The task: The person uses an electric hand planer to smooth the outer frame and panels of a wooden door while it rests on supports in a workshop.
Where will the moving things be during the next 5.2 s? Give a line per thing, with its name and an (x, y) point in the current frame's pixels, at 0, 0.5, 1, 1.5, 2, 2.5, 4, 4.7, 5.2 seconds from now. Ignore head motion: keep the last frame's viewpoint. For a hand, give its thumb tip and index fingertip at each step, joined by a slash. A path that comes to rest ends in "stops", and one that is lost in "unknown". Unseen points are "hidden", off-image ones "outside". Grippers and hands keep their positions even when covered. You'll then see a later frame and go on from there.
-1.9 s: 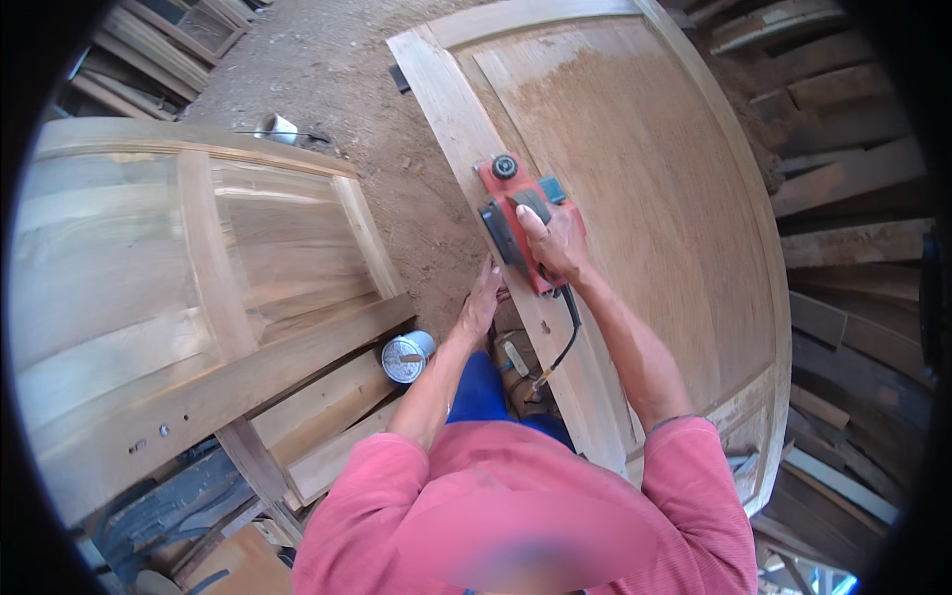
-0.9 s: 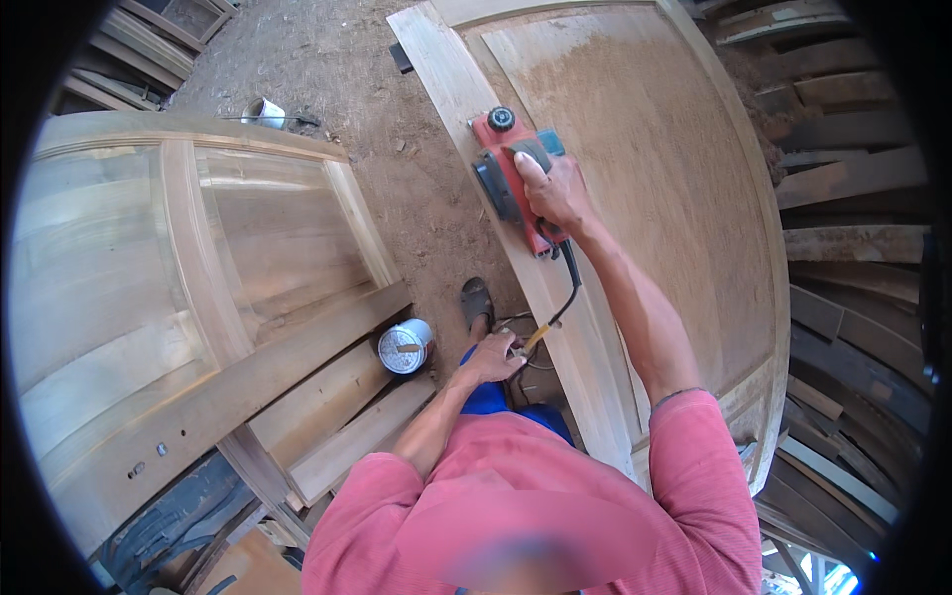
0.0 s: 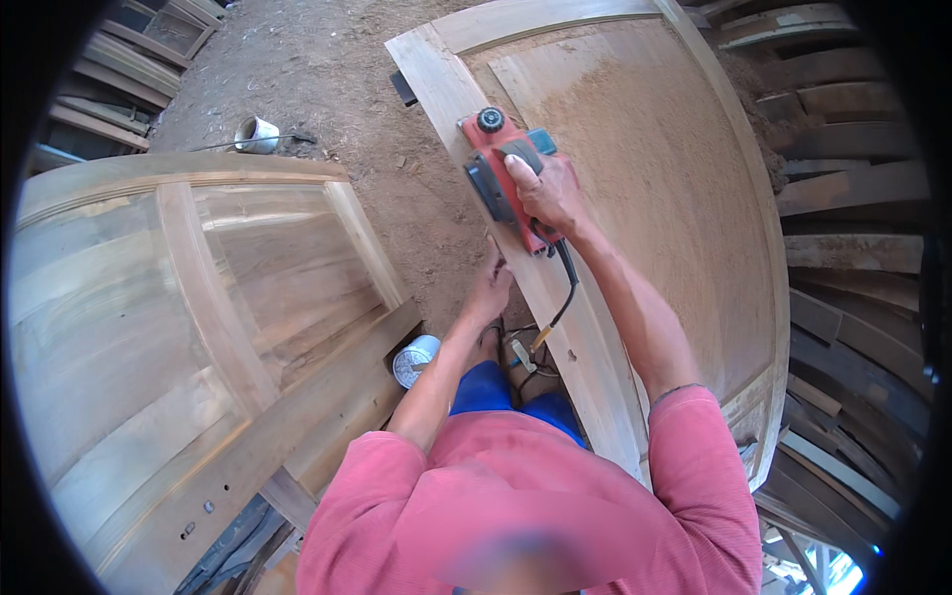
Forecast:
red electric hand planer: (509, 177) (494, 146) (483, 124) (471, 105) (459, 82) (442, 62) (522, 84) (487, 129) (480, 108)
left hand: (510, 269)/(496, 238) (507, 253)/(482, 217) (513, 259)/(486, 224) (513, 262)/(487, 229) (475, 191)/(472, 179) (476, 194)/(473, 182) (428, 89)/(394, 53) (453, 37)/(450, 38) (449, 47)/(451, 56)
right hand: (509, 160)/(521, 178) (491, 128)/(505, 148) (482, 105)/(493, 123) (467, 82)/(483, 104) (449, 60)/(466, 83) (434, 40)/(451, 61) (543, 73)/(529, 88) (513, 127)/(499, 144) (499, 102)/(483, 118)

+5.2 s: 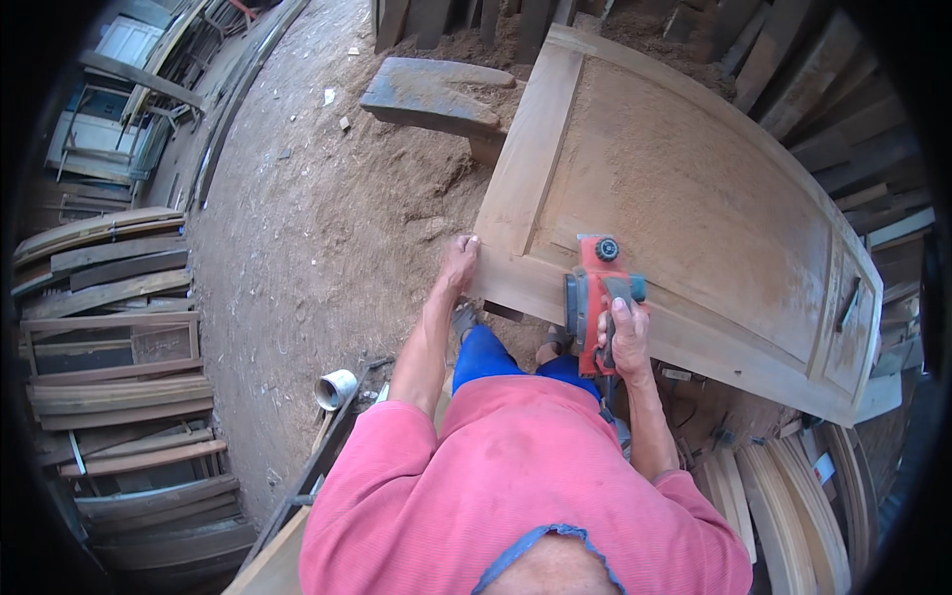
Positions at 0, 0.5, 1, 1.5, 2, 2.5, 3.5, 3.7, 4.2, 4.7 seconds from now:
red electric hand planer: (601, 303) (516, 291) (507, 256) (515, 215) (523, 176) (532, 149) (553, 99) (554, 88) (562, 67) (569, 53)
left hand: (477, 237)/(478, 239) (460, 234)/(476, 250) (454, 244)/(465, 257) (477, 233)/(488, 243) (485, 245)/(491, 252) (483, 247)/(489, 247) (485, 259)/(488, 258) (484, 261)/(486, 259) (482, 264)/(483, 258) (478, 271)/(477, 263)
right hand: (621, 297)/(602, 303) (530, 289)/(519, 301) (517, 249)/(511, 268) (526, 200)/(518, 226) (533, 154)/(527, 175) (541, 124)/(536, 143) (562, 68)/(559, 84) (564, 55)/(560, 71) (571, 34)/(568, 51) (576, 20)/(575, 38)

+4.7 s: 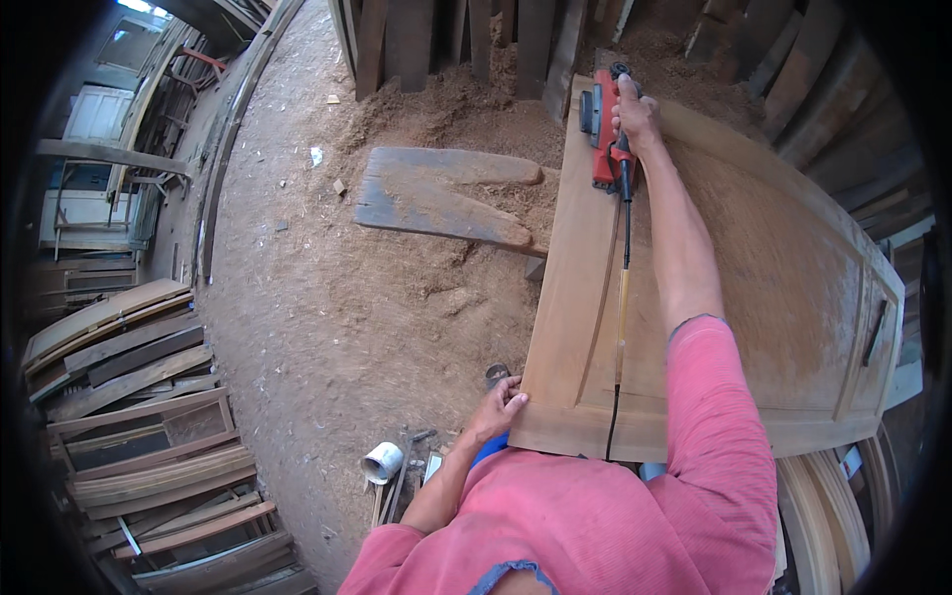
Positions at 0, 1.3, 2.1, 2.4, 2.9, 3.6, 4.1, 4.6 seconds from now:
red electric hand planer: (610, 122) (522, 426) (536, 354) (542, 325) (555, 277) (571, 204) (572, 150) (581, 121)
left hand: (525, 396)/(521, 379) (478, 394)/(480, 384) (468, 378)/(469, 367) (458, 345)/(455, 330) (438, 250)/(423, 223) (453, 219)/(428, 194) (457, 227)/(431, 199) (461, 231)/(435, 201)
right hand: (617, 76)/(615, 99) (526, 431)/(523, 435) (550, 341)/(543, 353) (561, 303)/(550, 324) (571, 252)/(565, 265) (577, 169)/(576, 196) (580, 110)/(578, 133) (597, 81)/(589, 103)

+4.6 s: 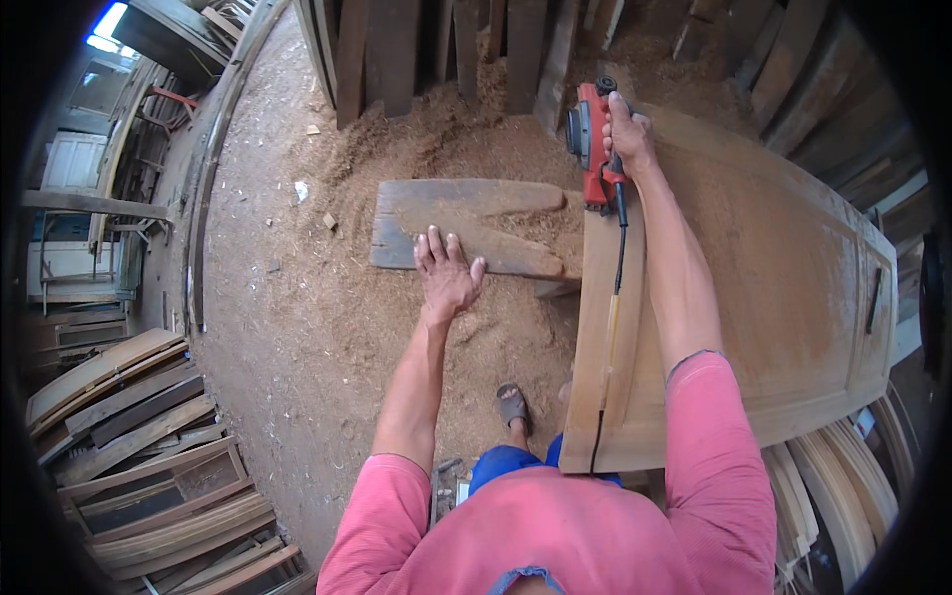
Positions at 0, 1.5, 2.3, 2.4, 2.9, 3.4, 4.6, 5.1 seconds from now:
red electric hand planer: (599, 140) (584, 449) (588, 397) (583, 387) (594, 321) (598, 251) (644, 208) (678, 451)
left hand: (481, 262)/(450, 233) (535, 372)/(576, 390) (527, 371)/(568, 393) (526, 371)/(565, 395) (529, 373)/(568, 396) (575, 405)/(572, 404) (571, 414)/(560, 399) (576, 420)/(614, 384)
right hand: (614, 99)/(605, 120) (589, 459)/(583, 454) (600, 394)/(590, 398) (599, 380)/(589, 386) (605, 296)/(597, 314) (606, 218)/(597, 226) (664, 171)/(651, 193) (710, 471)/(691, 455)

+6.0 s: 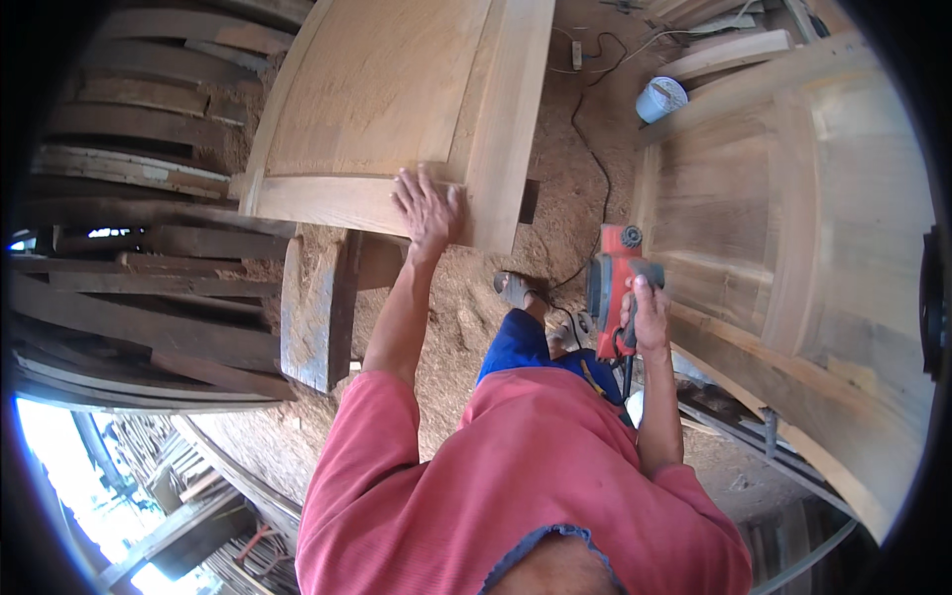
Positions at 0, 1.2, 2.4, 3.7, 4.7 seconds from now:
red electric hand planer: (620, 290) (551, 318) (600, 304) (685, 72) (680, 1)
left hand: (457, 186)/(419, 167) (512, 121)/(516, 105) (514, 135)/(513, 98) (527, 151)/(510, 111) (556, 16)/outside
right hand: (641, 276)/(629, 287) (551, 315)/(546, 316) (593, 300)/(592, 297) (699, 46)/(691, 61) outside

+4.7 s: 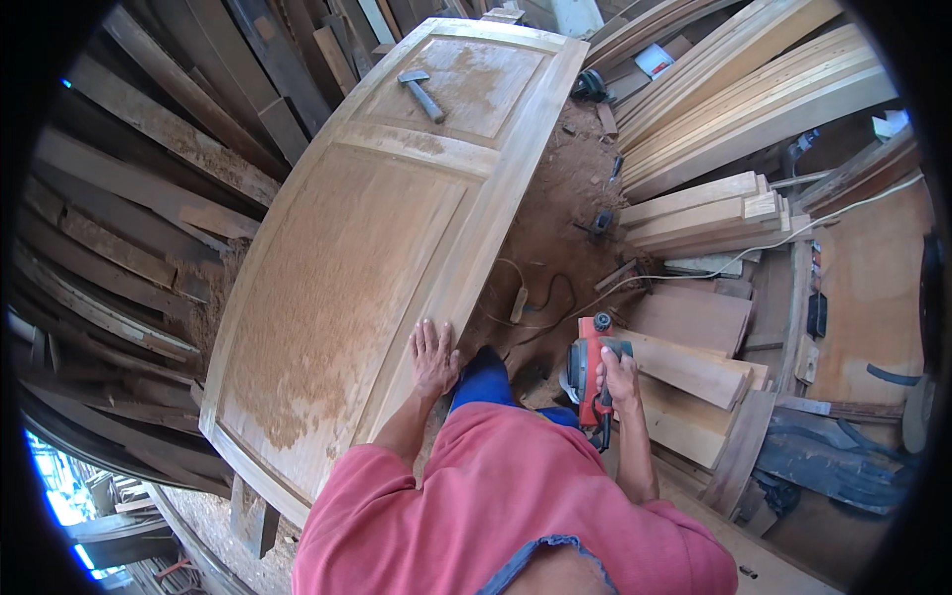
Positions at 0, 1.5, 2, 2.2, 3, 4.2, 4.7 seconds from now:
red electric hand planer: (597, 370) (661, 157) (660, 118) (653, 98) (600, 27) (550, 21) (568, 25)
left hand: (456, 354)/(444, 324) (545, 171)/(531, 149) (559, 140)/(544, 120) (562, 124)/(548, 103) (582, 85)/(569, 72) (576, 77)/(560, 79) (571, 88)/(576, 107)
right hand: (605, 348)/(601, 362) (671, 142)/(667, 154) (668, 104)/(666, 112) (656, 87)/(655, 95) (597, 20)/(603, 29) (546, 16)/(552, 21) (570, 18)/(572, 24)

